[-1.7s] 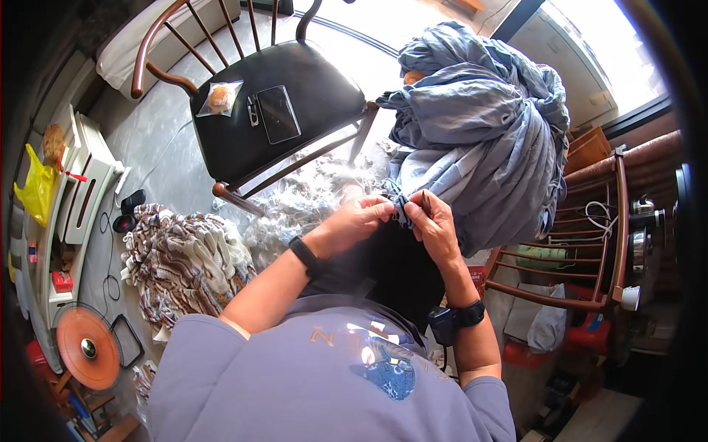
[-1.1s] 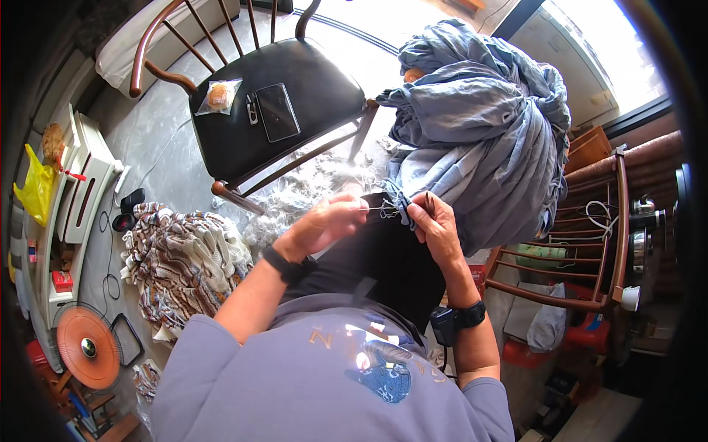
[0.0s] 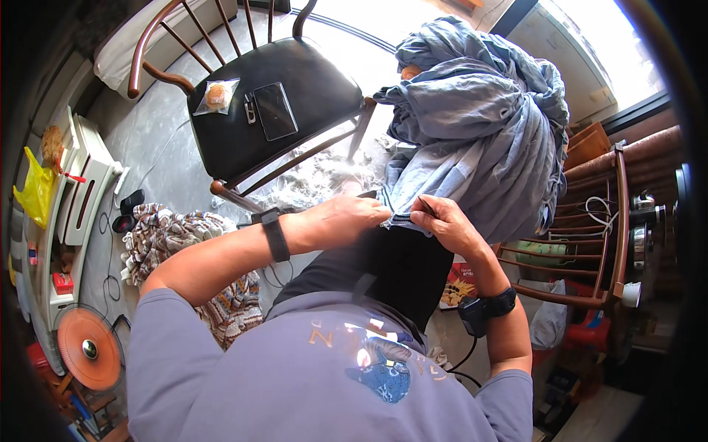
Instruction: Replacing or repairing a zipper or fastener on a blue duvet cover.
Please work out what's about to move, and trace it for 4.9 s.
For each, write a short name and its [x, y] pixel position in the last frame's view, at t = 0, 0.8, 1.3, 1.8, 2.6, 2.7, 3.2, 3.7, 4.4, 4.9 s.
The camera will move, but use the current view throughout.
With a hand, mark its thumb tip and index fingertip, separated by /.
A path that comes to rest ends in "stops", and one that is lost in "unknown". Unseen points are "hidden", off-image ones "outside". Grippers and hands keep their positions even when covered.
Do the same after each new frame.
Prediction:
small thread snips: [427, 207] [483, 184] [459, 192] [437, 206] [430, 209] [434, 207] [430, 208] [429, 208] [420, 200] [410, 195]
thin pale blue fabric strip: hidden hidden hidden hidden hidden hidden [384, 203] [380, 201] [361, 228] [348, 226]
left hand: [372, 223]/[377, 218] [151, 235]/[153, 233] [399, 212]/[398, 212] [392, 210]/[392, 213] [398, 214]/[400, 210] [392, 213]/[394, 210] [357, 191]/[362, 195] [355, 189]/[357, 193] [350, 236]/[355, 245] [315, 223]/[323, 232]
right hand: [413, 214]/[415, 215] [463, 192]/[463, 197] [439, 193]/[438, 196] [421, 205]/[421, 209] [415, 205]/[415, 210] [416, 206]/[416, 210] [414, 207]/[414, 211] [412, 206]/[412, 210] [411, 194]/[415, 194] [399, 189]/[405, 192]

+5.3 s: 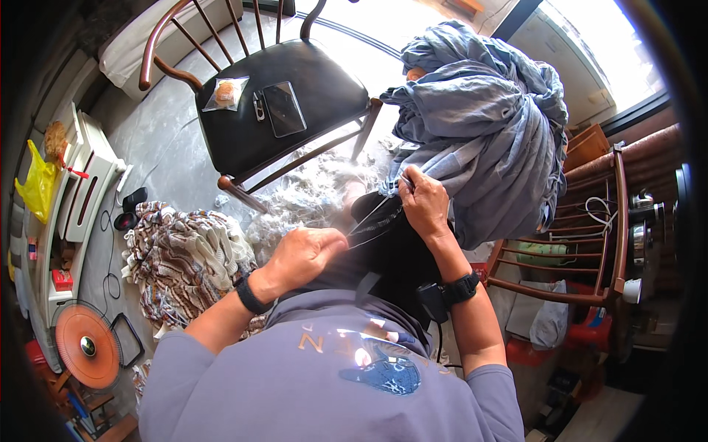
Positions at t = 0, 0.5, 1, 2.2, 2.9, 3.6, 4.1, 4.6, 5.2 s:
blue duvet cover: [479, 133] [478, 130] [481, 125] [484, 123] [481, 127] [489, 113] [494, 104] stops
small thread snips: [408, 182] [438, 169] [483, 168] [497, 188] [506, 176] [515, 162] [483, 120] [488, 102] [478, 119]
thin pale blue fabric strip: [365, 225] [334, 247] hidden hidden hidden hidden hidden hidden hidden
left hand: [337, 244]/[340, 241] [271, 262]/[274, 263] [183, 230]/[189, 231] [383, 144]/[389, 162] [355, 189]/[349, 190] [448, 126]/[459, 139] [457, 132]/[454, 122] [459, 130]/[460, 119] [439, 134]/[440, 137]
right hand: [403, 180]/[408, 179] [435, 168]/[438, 167] [470, 165]/[469, 172] [476, 189]/[475, 190] [518, 186]/[507, 189] [496, 174]/[496, 167] [469, 123]/[467, 127] [472, 108]/[469, 108] [464, 118]/[456, 119]

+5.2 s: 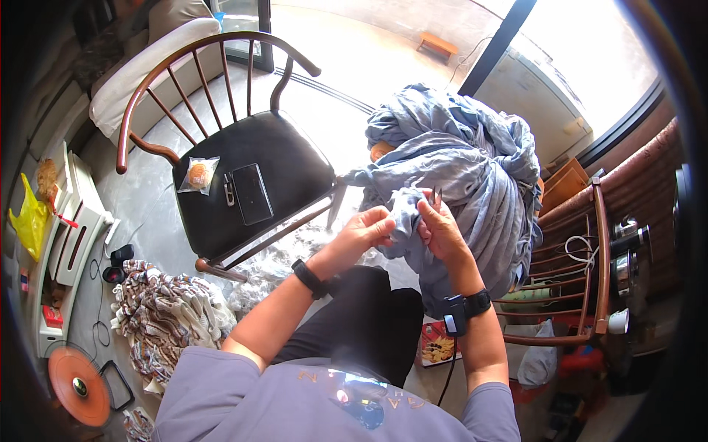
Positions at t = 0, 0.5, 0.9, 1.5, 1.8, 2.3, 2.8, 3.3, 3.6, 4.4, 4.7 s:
blue duvet cover: [456, 182] [451, 182] [452, 188] [451, 190] [448, 191] [448, 194] [451, 195] [452, 199] [449, 198] [453, 200] [448, 197]
small thread snips: [437, 199] [433, 206] [433, 218] [441, 223] [425, 230] [446, 231] [451, 239] [487, 206] [469, 211] [462, 221] [469, 217]
bunch of white threads: hidden [396, 218] [301, 220] [297, 242] [303, 235] [322, 214] [308, 267] [379, 238] [364, 239] [327, 240] hidden
left hand: [395, 224]/[397, 225] [393, 221]/[392, 221] [208, 222]/[209, 219] [226, 237]/[233, 240] [402, 247]/[408, 226] [245, 170]/[252, 176] [205, 262]/[206, 265] [345, 252]/[341, 252] [177, 274]/[179, 273] [252, 239]/[261, 236] [417, 240]/[416, 233]
right hand: [422, 201]/[415, 200] [409, 221]/[413, 215] [413, 225]/[415, 222] [426, 233]/[431, 223] [414, 244]/[419, 231] [428, 244]/[430, 235] [432, 248]/[435, 240] [465, 206]/[465, 202] [452, 211]/[451, 210] [442, 222]/[444, 223] [448, 216]/[450, 218]

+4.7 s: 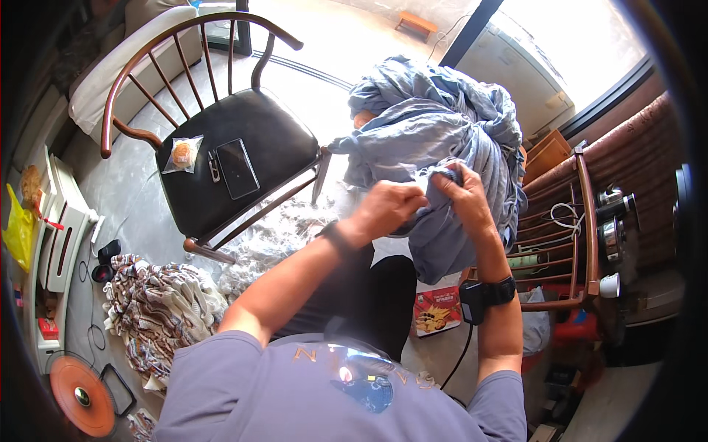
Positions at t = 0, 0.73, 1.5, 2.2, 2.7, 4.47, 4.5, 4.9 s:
small thread snips: [458, 176] [453, 199] [451, 210] [421, 218] [409, 223] [424, 230] stops
bunch of white threads: hidden hidden [274, 145] [402, 190] [398, 193] [426, 176] [437, 173] [414, 204]
left hand: [408, 201]/[407, 194] [361, 199]/[373, 177] [294, 170]/[296, 186] [387, 203]/[388, 209] [371, 199]/[370, 204] [397, 222]/[395, 207] [401, 225]/[400, 211] [390, 216]/[387, 217]
right hand: [437, 176]/[439, 178] [429, 211]/[431, 200] [429, 217]/[435, 213] [400, 227]/[408, 219] [395, 227]/[405, 219] [398, 235]/[406, 231] stops

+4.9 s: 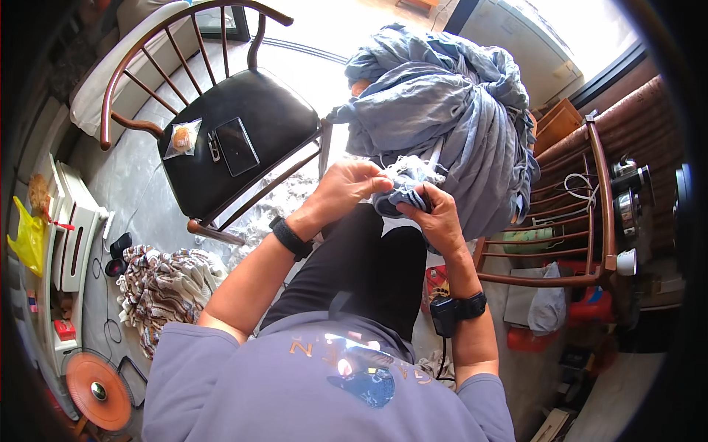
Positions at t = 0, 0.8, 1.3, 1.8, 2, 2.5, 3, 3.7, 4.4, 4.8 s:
small thread snips: [425, 200] [429, 202] [415, 209] [420, 214] [417, 220] [410, 222] [410, 221] [407, 216] [432, 205] [524, 133]
bunch of white threads: [414, 168] [265, 185] hidden hidden hidden hidden hidden hidden hidden hidden
left hand: [389, 181]/[387, 182] [244, 208]/[243, 205] [395, 199]/[393, 194] [396, 197]/[394, 191] [391, 215]/[391, 212] [389, 219]/[391, 216] [379, 218]/[380, 216] [369, 199]/[369, 200] [315, 180]/[318, 176] [403, 160]/[400, 145]
right hand: [399, 205]/[409, 201] [407, 206]/[415, 196] [403, 206]/[411, 201] [411, 209]/[416, 205] [411, 212]/[415, 210] [407, 218]/[409, 214] [406, 217]/[407, 212] [402, 213]/[405, 208] [422, 195]/[425, 195] [506, 132]/[505, 128]

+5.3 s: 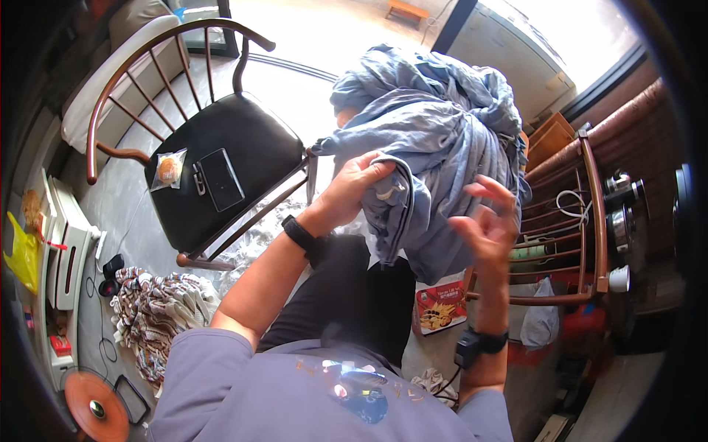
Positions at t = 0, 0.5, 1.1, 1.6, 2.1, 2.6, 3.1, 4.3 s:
blue duvet cover: [429, 155] [431, 157] [432, 157] [432, 164] [432, 166] [434, 168] [431, 166] [428, 168]
small thread snips: [488, 206] [472, 226] [448, 238] [423, 250] [408, 260] [442, 251] [436, 259] hidden
left hand: [390, 162]/[400, 162] [376, 158]/[379, 152] [389, 225]/[391, 224] [357, 212]/[392, 220] [359, 226]/[386, 233] [381, 247]/[390, 230] [384, 258]/[384, 228] [355, 225]/[357, 223]
right hand: [454, 222]/[476, 188] [455, 221]/[447, 212] [447, 230]/[427, 221] [415, 251]/[425, 240] [402, 253]/[401, 250] [420, 247]/[420, 248] [420, 260]/[423, 257] [474, 291]/[471, 289]

